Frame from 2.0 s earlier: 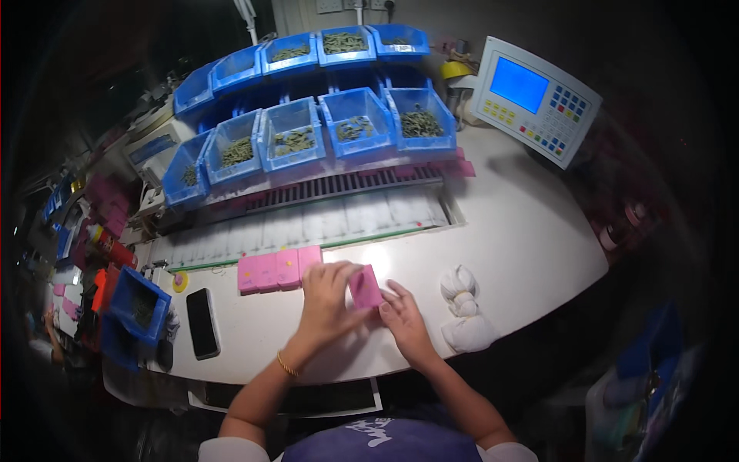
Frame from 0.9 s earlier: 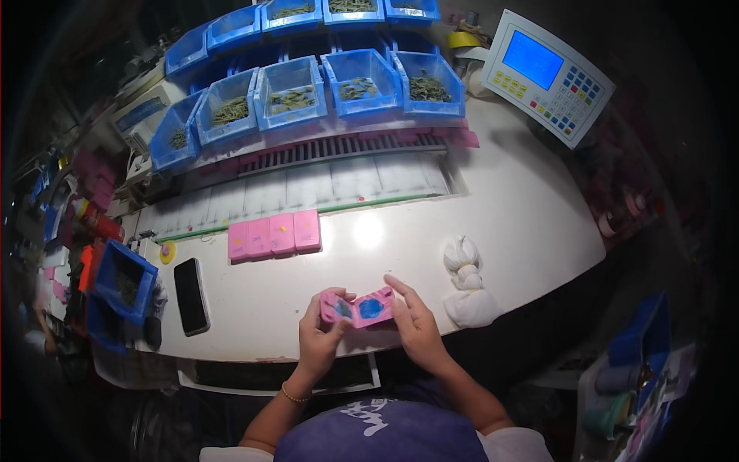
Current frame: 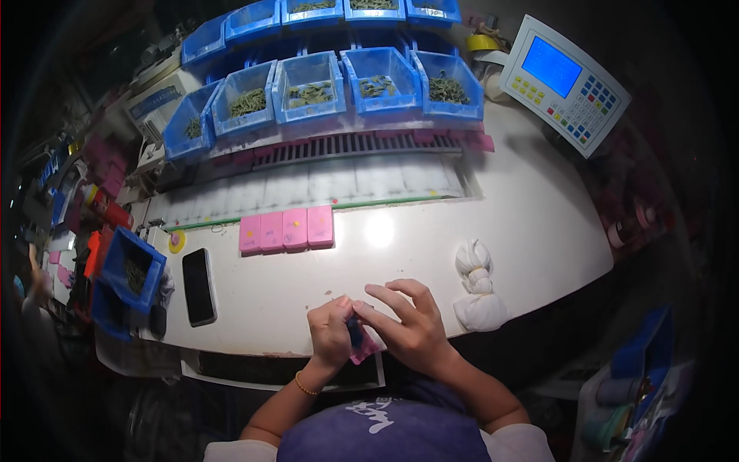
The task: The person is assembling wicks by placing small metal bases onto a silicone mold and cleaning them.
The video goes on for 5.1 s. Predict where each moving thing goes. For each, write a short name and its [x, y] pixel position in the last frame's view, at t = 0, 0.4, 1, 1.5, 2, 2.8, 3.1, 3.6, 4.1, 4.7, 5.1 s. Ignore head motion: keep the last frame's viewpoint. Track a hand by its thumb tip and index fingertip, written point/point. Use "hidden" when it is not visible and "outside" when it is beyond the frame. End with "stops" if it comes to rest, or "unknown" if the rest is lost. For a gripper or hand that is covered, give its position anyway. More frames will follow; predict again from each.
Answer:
pink silicone mold with blue interior: [359, 337] [365, 336] [366, 342] [356, 322] [346, 320] [354, 323] [344, 314] [375, 318] [377, 324] [387, 325] [383, 325]
white knotted cloth pouch: [477, 288] [477, 288] [477, 288] [477, 288] [472, 285] [410, 341] [448, 346] [497, 289] stops
olive stemmed piece with solid head: hidden hidden hidden [380, 342] [411, 276] stops
left hand: [337, 298]/[357, 321] [351, 303]/[360, 320] [362, 297]/[375, 319] [352, 283]/[363, 304] [329, 274]/[362, 291] [336, 282]/[363, 284] [322, 272]/[352, 270] [365, 318]/[376, 296] [374, 334]/[371, 312] [381, 336]/[379, 310] [378, 336]/[379, 312]
right hand: [377, 325]/[361, 299] [377, 327]/[366, 306] [387, 319]/[377, 317] [394, 335]/[391, 329] [472, 284]/[482, 252] [409, 348]/[392, 317] [448, 344]/[433, 308] [380, 328]/[379, 302] [382, 332]/[380, 312] [392, 330]/[403, 316] [397, 326]/[399, 302]

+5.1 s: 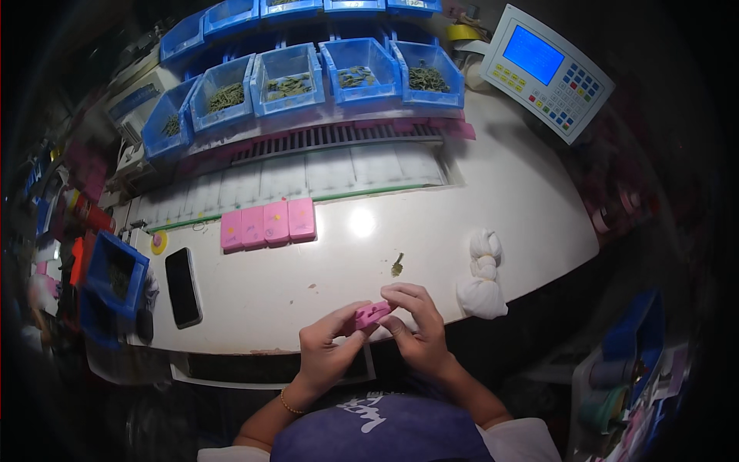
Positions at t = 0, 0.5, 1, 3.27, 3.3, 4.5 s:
pink silicone mold with blue interior: [371, 315] [373, 320] [295, 297] [194, 188] stops
olive stemmed piece with solid head: [397, 266] [397, 266] [397, 266] [374, 294] [376, 292] [383, 290]
left hand: [366, 328]/[365, 304] [369, 330]/[372, 308] [294, 293]/[282, 276] [357, 303]/[369, 316] [356, 301]/[369, 313] [372, 314]/[376, 305]
right hand: [384, 317]/[385, 292] [377, 326]/[382, 303] [414, 265]/[406, 245] [377, 308]/[363, 304] [378, 307]/[364, 305] [381, 301]/[372, 295]

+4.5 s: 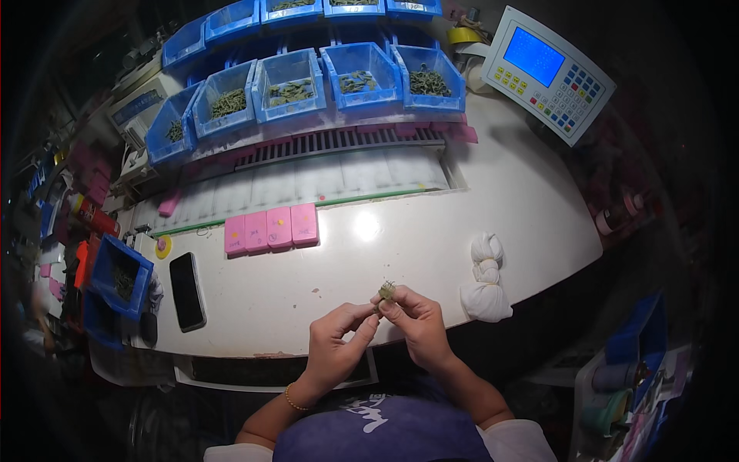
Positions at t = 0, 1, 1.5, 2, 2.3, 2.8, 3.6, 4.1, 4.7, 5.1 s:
olive stemmed piece with solid head: [386, 295] [387, 295] [387, 299] [385, 301] [381, 304] [383, 295] [376, 300] [358, 261] hidden hidden
left hand: [375, 319]/[378, 310] [372, 317]/[375, 310] [368, 315]/[373, 318] [364, 315]/[368, 317] [364, 317]/[367, 320] [344, 375]/[346, 370] [356, 328]/[359, 323] [348, 275]/[352, 279] [282, 81]/[277, 80] [298, 174]/[288, 164]
right hand: [384, 305]/[375, 299] [382, 306]/[371, 301] [383, 306]/[369, 306] [380, 309]/[369, 311] [377, 310]/[367, 313] [379, 307]/[371, 305] [375, 311]/[365, 308] [384, 277]/[380, 265] [384, 272]/[382, 267] [388, 270]/[388, 267]

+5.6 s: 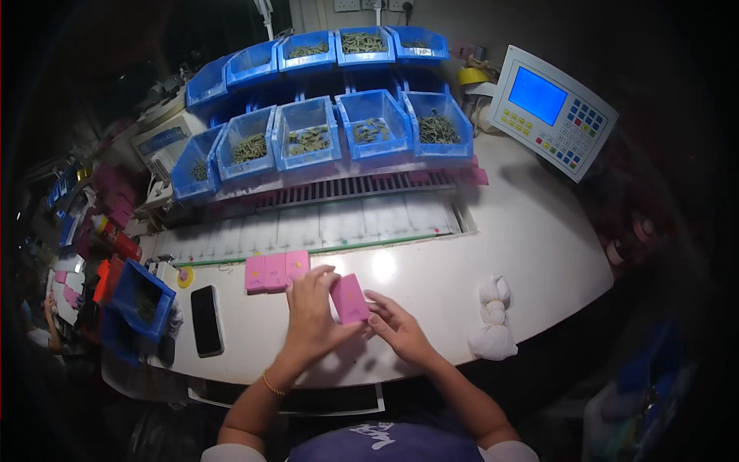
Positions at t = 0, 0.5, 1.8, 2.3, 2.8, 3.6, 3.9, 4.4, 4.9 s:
pink silicone mold with yellow interior: [350, 300] [336, 336] [350, 352] [351, 350] [331, 347] [342, 359] [336, 357] [342, 366] [342, 370]
olive stemmed piece with openwork head: hidden hidden hidden hidden [320, 337] [347, 353] [381, 316] hidden hidden
left hand: [357, 323]/[338, 274] [360, 355]/[342, 322] [357, 364]/[348, 336] [357, 364]/[347, 335] [298, 335]/[330, 319] [321, 326]/[352, 337] [315, 319]/[349, 326] [339, 337]/[357, 347] [346, 345]/[355, 344]
right hand: [370, 315]/[365, 298] [367, 339]/[372, 313] [358, 354]/[357, 331] [361, 350]/[359, 323] [364, 371]/[375, 332] [367, 350]/[366, 345] [403, 310]/[403, 300] [363, 342]/[355, 329] [366, 343]/[353, 321]

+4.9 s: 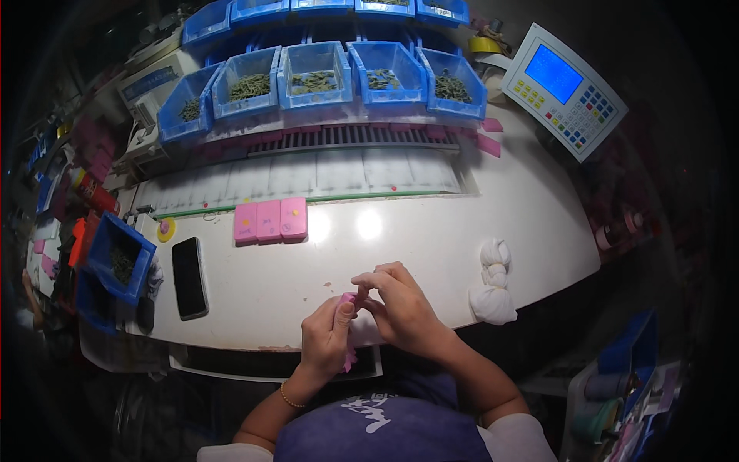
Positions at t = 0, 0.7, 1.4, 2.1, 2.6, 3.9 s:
pink silicone mold with yellow interior: [348, 331] [333, 305] [345, 314] [373, 313] [327, 310] [155, 189]
white knotted cloth pouch: [493, 284] [485, 279] [391, 325] [476, 274] stops
left hand: [349, 303]/[355, 303] [308, 261]/[344, 271] [323, 274]/[354, 283] [370, 317]/[366, 300] [334, 297]/[327, 286] [372, 291]/[382, 289]
right hand: [368, 301]/[359, 276] [482, 273]/[491, 246] [397, 342]/[378, 313] [379, 321]/[378, 295] [405, 283]/[405, 264] [383, 310]/[394, 279]

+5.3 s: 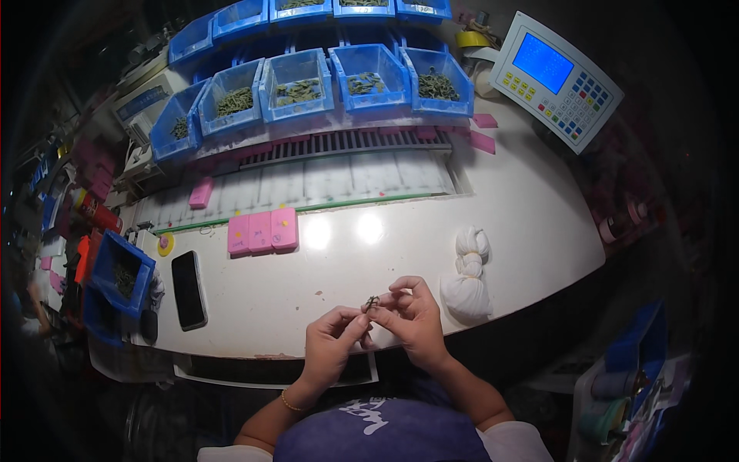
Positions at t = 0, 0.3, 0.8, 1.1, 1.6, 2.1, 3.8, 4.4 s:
pink silicone mold with yellow dot: [284, 229] [284, 229] [284, 229] [284, 229] [284, 229] [284, 229] [341, 305] [357, 322]
left hand: [363, 319]/[369, 319] [364, 319]/[360, 312] [357, 313]/[364, 322] [362, 340]/[370, 348] [328, 361]/[328, 356] [353, 311]/[359, 312] [358, 325]/[345, 279] [369, 333]/[354, 305]
right hand: [372, 313]/[386, 290] [373, 307]/[391, 289] [373, 307]/[371, 287] [371, 316]/[366, 289] [366, 309]/[370, 278] [368, 306]/[375, 275] [361, 303]/[347, 288] [368, 322]/[357, 300]

